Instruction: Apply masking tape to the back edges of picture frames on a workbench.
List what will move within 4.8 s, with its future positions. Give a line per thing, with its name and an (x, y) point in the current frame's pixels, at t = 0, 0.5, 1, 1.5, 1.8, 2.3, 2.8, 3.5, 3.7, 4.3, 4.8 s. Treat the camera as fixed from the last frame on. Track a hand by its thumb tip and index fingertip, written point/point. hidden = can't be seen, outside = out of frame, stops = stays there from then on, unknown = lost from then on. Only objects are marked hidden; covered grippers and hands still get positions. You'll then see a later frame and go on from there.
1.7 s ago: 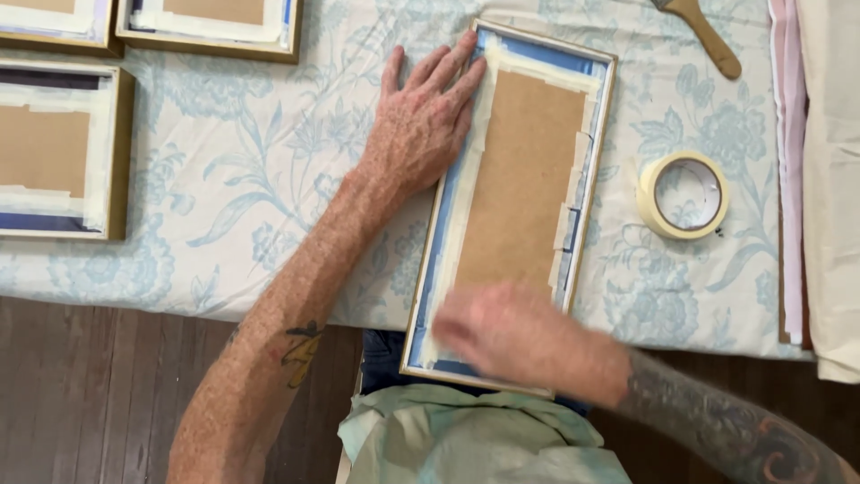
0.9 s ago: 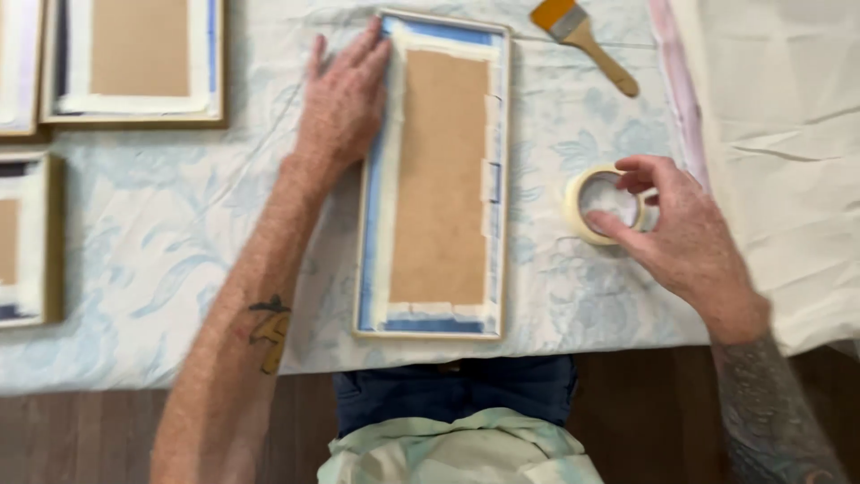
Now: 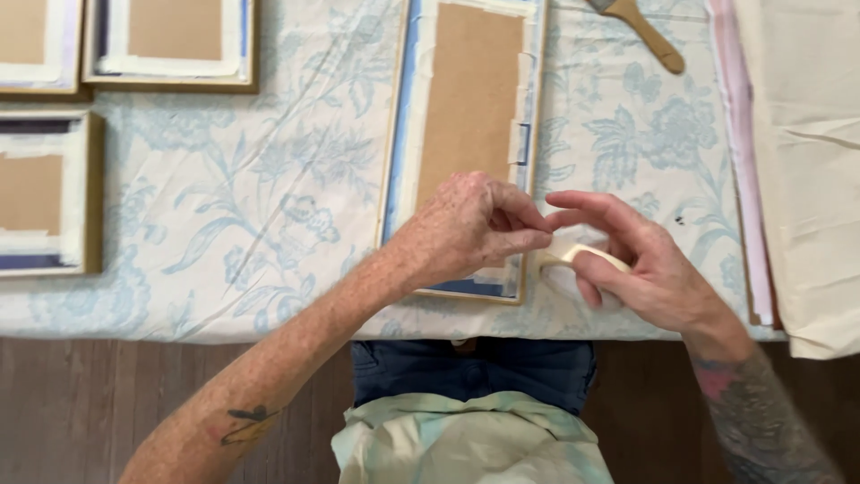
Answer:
roll of cream masking tape: (587, 274) (584, 327) (582, 298) (582, 298) (581, 298) (576, 296) (577, 296) (579, 299) (581, 300) (586, 291) (611, 302)
left hand: (547, 240)/(542, 243) (480, 288)/(485, 281) (430, 280)/(424, 284) (398, 266)/(398, 270) (395, 267)/(396, 271) (399, 263)/(398, 267) (399, 263)/(399, 269) (398, 270)/(402, 258) (388, 288)/(407, 280) (384, 284)/(411, 268) (381, 284)/(410, 269)
right hand: (574, 256)/(549, 203) (574, 290)/(520, 260) (532, 300)/(551, 312) (490, 289)/(532, 308) (491, 285)/(521, 296) (484, 281)/(517, 293) (490, 283)/(519, 297) (490, 281)/(522, 296) (492, 281)/(524, 295) (522, 293)/(523, 305) (515, 291)/(549, 309)

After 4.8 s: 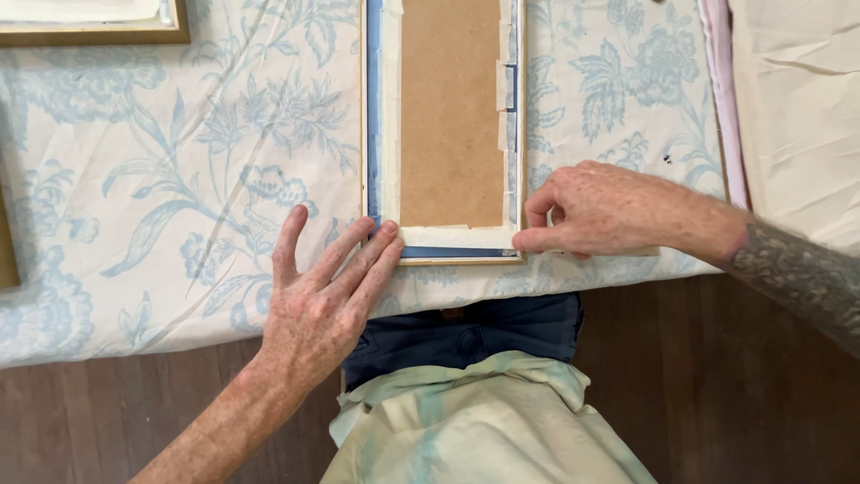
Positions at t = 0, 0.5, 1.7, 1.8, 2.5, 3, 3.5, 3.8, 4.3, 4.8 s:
roll of cream masking tape: (607, 247) (609, 236) hidden hidden hidden hidden (581, 253) (651, 249) (675, 202) (645, 200)
left hand: (368, 256)/(399, 235) (366, 258)/(393, 234) (374, 264)/(401, 228) (385, 264)/(410, 221) (503, 270)/(501, 231) (486, 265)/(497, 227) (488, 261)/(502, 221) (479, 267)/(511, 224) (478, 264)/(509, 222) (446, 276)/(459, 250)
right hand: (513, 247)/(550, 262) (506, 241)/(550, 249) (508, 235)/(550, 246) (507, 237)/(542, 247) (518, 232)/(546, 238) (511, 233)/(533, 234) (507, 254)/(523, 274) (605, 238)/(620, 236) (614, 201)/(632, 201) (556, 262)/(559, 240)

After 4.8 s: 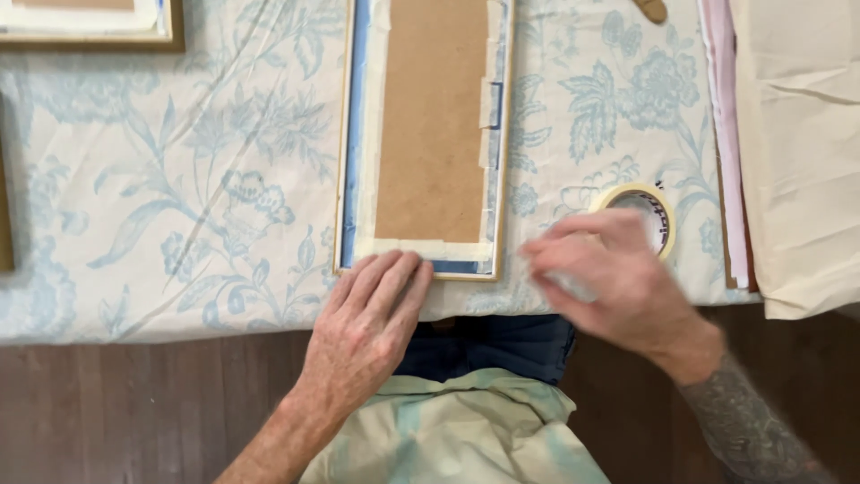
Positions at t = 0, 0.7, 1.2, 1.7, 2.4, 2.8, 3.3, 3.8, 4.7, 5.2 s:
long wooden picture frame with blue-edged backing: (427, 105) (419, 117) (418, 115) (413, 106) (424, 94) (427, 113) (409, 126) (401, 124) stops
roll of cream masking tape: (633, 225) (633, 225) (633, 225) (633, 225) (633, 225) (633, 225) (633, 225) (634, 235) (532, 261) (497, 181)
left hand: (414, 289)/(427, 265) (395, 278)/(411, 260) (389, 282)/(402, 263) (356, 282)/(368, 282) (406, 317)/(410, 313) (444, 335)/(402, 286) (262, 172)/(184, 104) (592, 268)/(600, 237) (295, 223)/(296, 215) (241, 180)/(244, 160)
right hand: (530, 282)/(531, 261) (458, 253)/(474, 259) (427, 244)/(445, 249) (383, 265)/(401, 264) (400, 152)/(393, 152) outside (608, 143)/(599, 112) (614, 279)/(625, 267) (506, 265)/(464, 214) (418, 196)/(452, 207)

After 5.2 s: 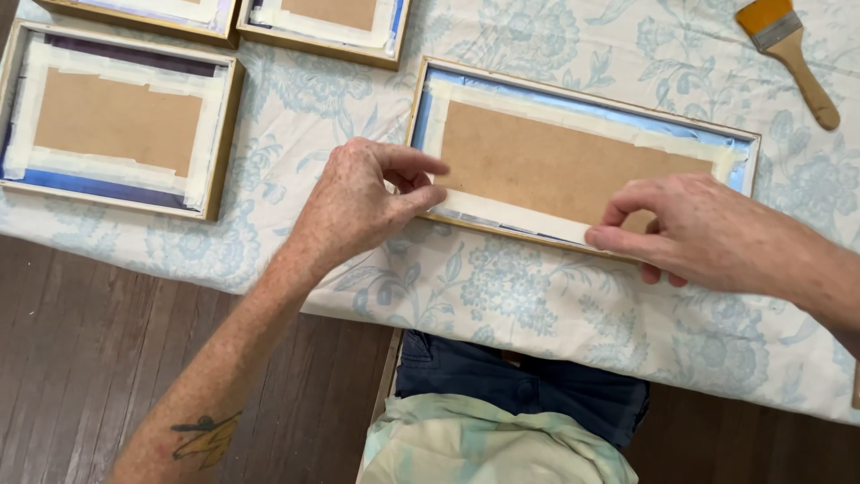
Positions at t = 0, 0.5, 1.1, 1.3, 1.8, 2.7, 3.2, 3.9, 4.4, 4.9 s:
roll of cream masking tape: (661, 245) (649, 248) (641, 247) (640, 247) (640, 246) (648, 248) (679, 257) (858, 288) (807, 278) hidden
left hand: (442, 192)/(443, 174) (413, 190)/(430, 176) (407, 187)/(428, 176) (409, 187)/(429, 176) (410, 189)/(427, 179) (407, 228)/(429, 196) (414, 210)/(436, 198) (429, 215)/(441, 207) (432, 205)/(444, 205) (431, 204)/(445, 203)
right hand: (589, 241)/(614, 258) (551, 228)/(600, 248) (542, 231)/(596, 246) (543, 232)/(593, 248) (538, 236)/(593, 252) (546, 231)/(599, 246) (608, 248)/(564, 209) (789, 266)/(794, 293) (734, 269)/(809, 292) (719, 267)/(776, 292)

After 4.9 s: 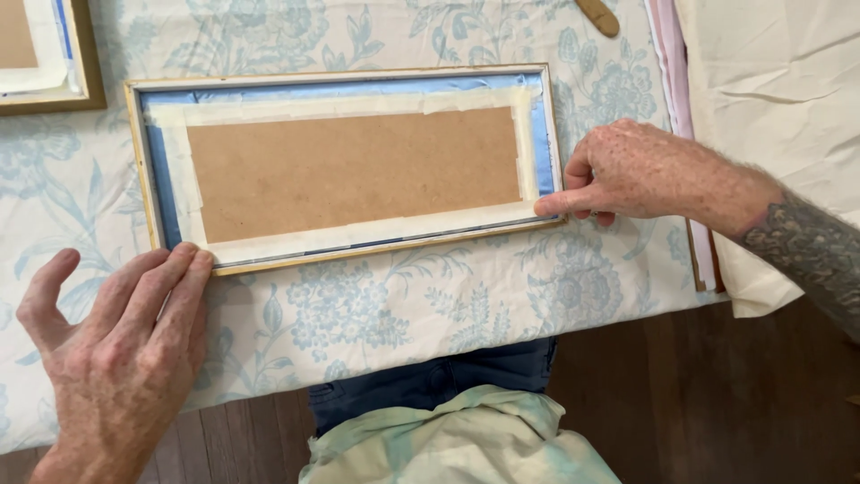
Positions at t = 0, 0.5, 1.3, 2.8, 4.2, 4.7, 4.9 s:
roll of cream masking tape: hidden hidden hidden (625, 210) hidden hidden (585, 259)
left hand: (190, 264)/(208, 257) (190, 260)/(208, 255) (192, 256)/(206, 256) (346, 286)/(328, 240) (514, 237)/(533, 201) (515, 238)/(535, 195) (516, 236)/(528, 207)
right hand: (540, 214)/(592, 223) (534, 216)/(595, 225) (531, 216)/(593, 225) (532, 220)/(599, 227) (550, 216)/(569, 207) (546, 211)/(561, 207) (548, 210)/(561, 201)

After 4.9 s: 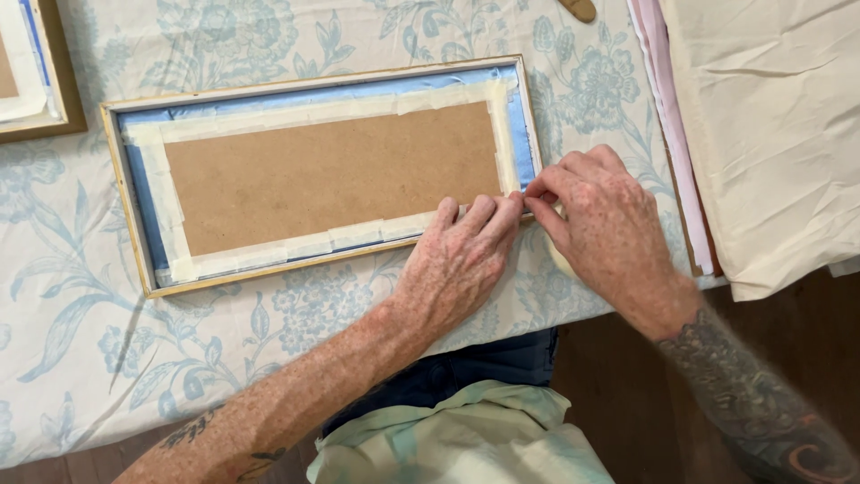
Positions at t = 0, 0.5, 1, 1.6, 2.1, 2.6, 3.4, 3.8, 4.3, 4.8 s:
roll of cream masking tape: (567, 249) (598, 253) (633, 230) (616, 253) stops
left hand: (495, 230)/(505, 201) (496, 227)/(512, 192) (500, 217)/(527, 195) (472, 232)/(486, 203) (463, 237)/(477, 207) (465, 240)/(479, 208) (370, 265)/(363, 232) (368, 268)/(363, 234) (368, 267)/(361, 234) (360, 263)/(360, 233)
right hand: (526, 202)/(538, 192) (558, 233)/(564, 212) (565, 239)/(568, 226) (559, 212)/(553, 211) (525, 217)/(536, 183) (517, 211)/(487, 111) (542, 228)/(501, 204) (522, 236)/(477, 214) (519, 227)/(471, 209) (408, 226)/(374, 228)

